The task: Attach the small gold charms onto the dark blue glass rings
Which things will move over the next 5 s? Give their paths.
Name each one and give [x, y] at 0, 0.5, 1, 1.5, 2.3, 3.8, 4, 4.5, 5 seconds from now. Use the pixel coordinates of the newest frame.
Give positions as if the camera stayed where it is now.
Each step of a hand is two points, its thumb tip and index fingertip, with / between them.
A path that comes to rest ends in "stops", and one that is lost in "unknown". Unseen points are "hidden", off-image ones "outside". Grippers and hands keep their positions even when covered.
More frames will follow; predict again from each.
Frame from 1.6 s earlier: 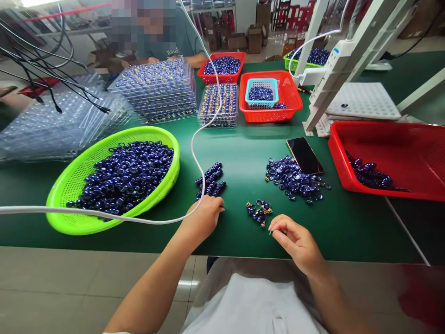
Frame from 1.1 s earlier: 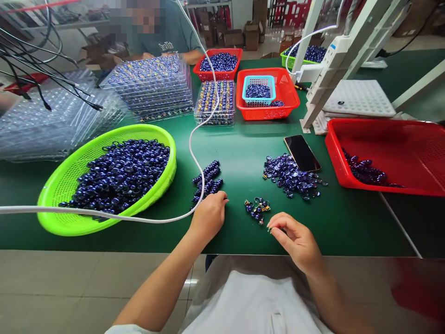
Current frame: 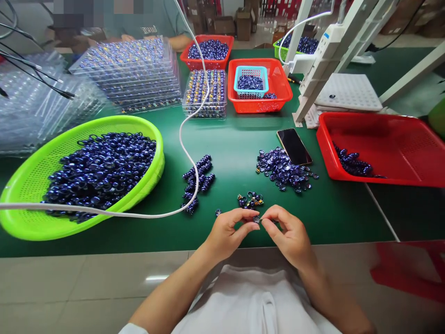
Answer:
left hand: [257, 224]/[259, 216] [257, 225]/[261, 218] [257, 226]/[260, 218] [258, 227]/[261, 220] [259, 230]/[264, 219] [258, 234]/[266, 223] [255, 231]/[264, 219] [256, 229]/[265, 218] [258, 218]/[257, 215]

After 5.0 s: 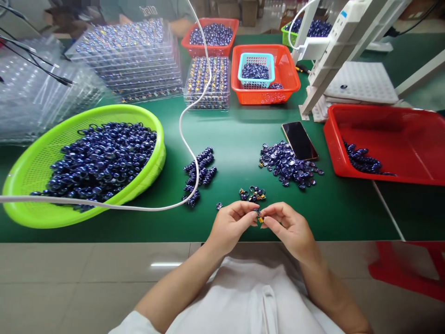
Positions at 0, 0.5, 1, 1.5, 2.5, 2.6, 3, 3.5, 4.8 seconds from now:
right hand: [266, 218]/[264, 215] [266, 223]/[263, 220] [267, 216]/[266, 219] [264, 215]/[265, 216] [269, 228]/[257, 229] [270, 228]/[258, 228] [274, 220]/[268, 219] [270, 220]/[264, 215] [269, 214]/[265, 216]

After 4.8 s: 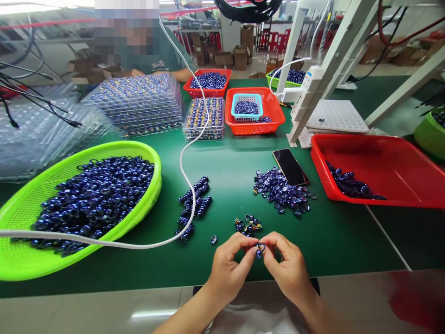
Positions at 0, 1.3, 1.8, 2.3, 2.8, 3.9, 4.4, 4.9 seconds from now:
dark blue ring with gold charm: [259, 250] [252, 239] [258, 241] [256, 238] [251, 229] [256, 250] [262, 251] [260, 257]
left hand: [256, 250]/[260, 246] [252, 235]/[253, 234] [258, 240]/[260, 237] [257, 236]/[257, 233] [253, 229]/[255, 225] [254, 250]/[259, 241] [257, 255]/[265, 244] [254, 256]/[264, 250]
right hand: [265, 248]/[261, 250] [279, 240]/[274, 232] [266, 242]/[265, 236] [267, 248]/[266, 246] [263, 247]/[256, 231] [261, 251]/[257, 244] [263, 250]/[261, 243] [260, 251]/[256, 243]

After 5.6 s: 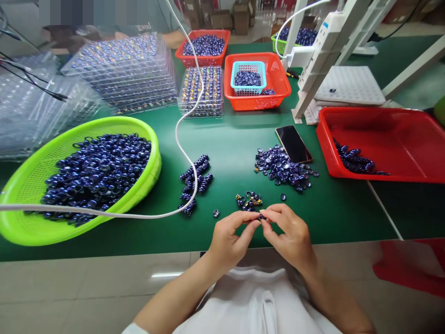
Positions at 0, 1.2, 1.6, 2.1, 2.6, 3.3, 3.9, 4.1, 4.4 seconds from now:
dark blue ring with gold charm: [262, 217] [257, 229] [246, 236] [219, 236] hidden hidden hidden hidden hidden
dark blue ring with gold charm: hidden hidden hidden hidden hidden [264, 219] [263, 229] [261, 226] [258, 225]
left hand: [257, 224]/[261, 217] [265, 241]/[266, 225] [254, 252]/[252, 229] [218, 241]/[219, 225] [117, 177]/[97, 163] [262, 223]/[267, 220] [260, 226]/[262, 223] [258, 223]/[258, 216] [264, 229]/[262, 224]
right hand: [265, 221]/[261, 215] [260, 234]/[256, 235] [247, 237]/[244, 238] [225, 243]/[214, 226] [267, 198]/[265, 192] [270, 219]/[266, 216] [264, 233]/[257, 220] [264, 236]/[260, 224] [263, 224]/[263, 225]

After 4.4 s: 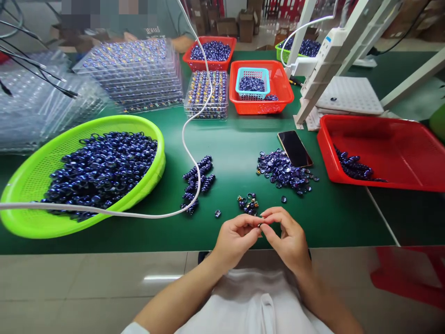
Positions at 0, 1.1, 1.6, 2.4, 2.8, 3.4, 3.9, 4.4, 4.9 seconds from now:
dark blue ring with gold charm: [260, 225] [250, 215] [259, 215] [260, 225] stops
left hand: [266, 229]/[264, 224] [246, 221]/[249, 217] [262, 221]/[262, 210] [264, 231]/[264, 222] [259, 228]/[264, 217] [253, 219]/[253, 217] [258, 220]/[258, 217] stops
right hand: [264, 225]/[265, 226] [261, 227]/[257, 226] [267, 225]/[264, 223] [261, 223]/[263, 227] [256, 220]/[261, 224] [263, 222]/[261, 220] [261, 224]/[257, 224] [260, 218]/[264, 221] [266, 234]/[253, 237]

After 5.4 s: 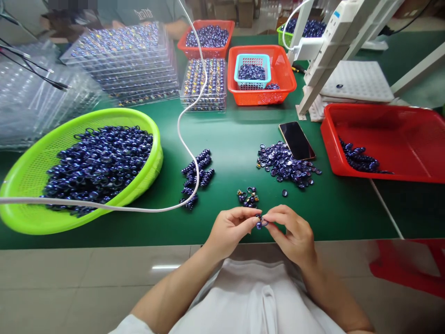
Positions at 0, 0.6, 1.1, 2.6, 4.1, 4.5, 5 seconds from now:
right hand: [268, 223]/[264, 221] [268, 222]/[262, 219] [267, 219]/[263, 221] [262, 213]/[261, 208] [262, 218]/[263, 217] [265, 216]/[263, 214] [263, 220]/[259, 215]

